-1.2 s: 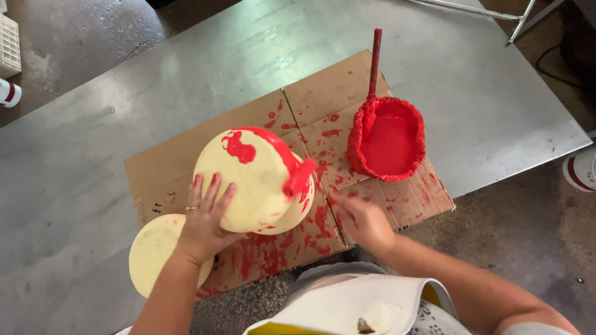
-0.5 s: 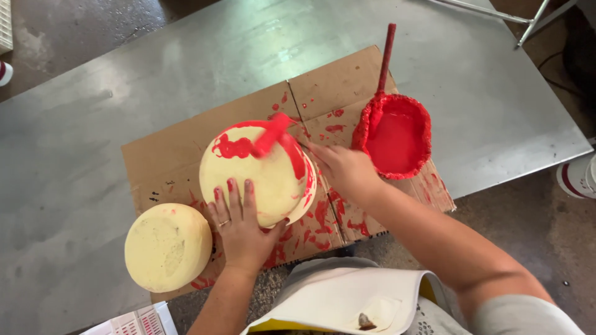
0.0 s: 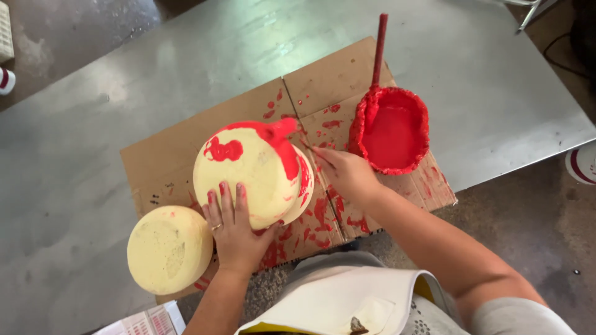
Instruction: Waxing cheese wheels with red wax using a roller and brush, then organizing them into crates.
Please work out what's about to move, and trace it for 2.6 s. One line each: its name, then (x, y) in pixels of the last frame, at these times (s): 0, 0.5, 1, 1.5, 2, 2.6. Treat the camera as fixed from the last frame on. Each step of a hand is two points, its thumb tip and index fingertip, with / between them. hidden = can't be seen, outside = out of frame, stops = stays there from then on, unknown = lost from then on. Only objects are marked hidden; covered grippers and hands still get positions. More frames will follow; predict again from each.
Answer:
small red wax roller: (281, 130) (295, 153) (297, 180) (303, 188) (302, 184) (316, 168)
left hand: (280, 223)/(240, 184) (279, 224)/(244, 180) (270, 229)/(231, 189) (280, 219)/(244, 178) (293, 206)/(245, 172) (286, 214)/(245, 172)
right hand: (317, 164)/(314, 152) (327, 183)/(322, 175) (325, 206)/(322, 203) (339, 213)/(334, 201) (344, 211)/(336, 196) (349, 196)/(341, 211)

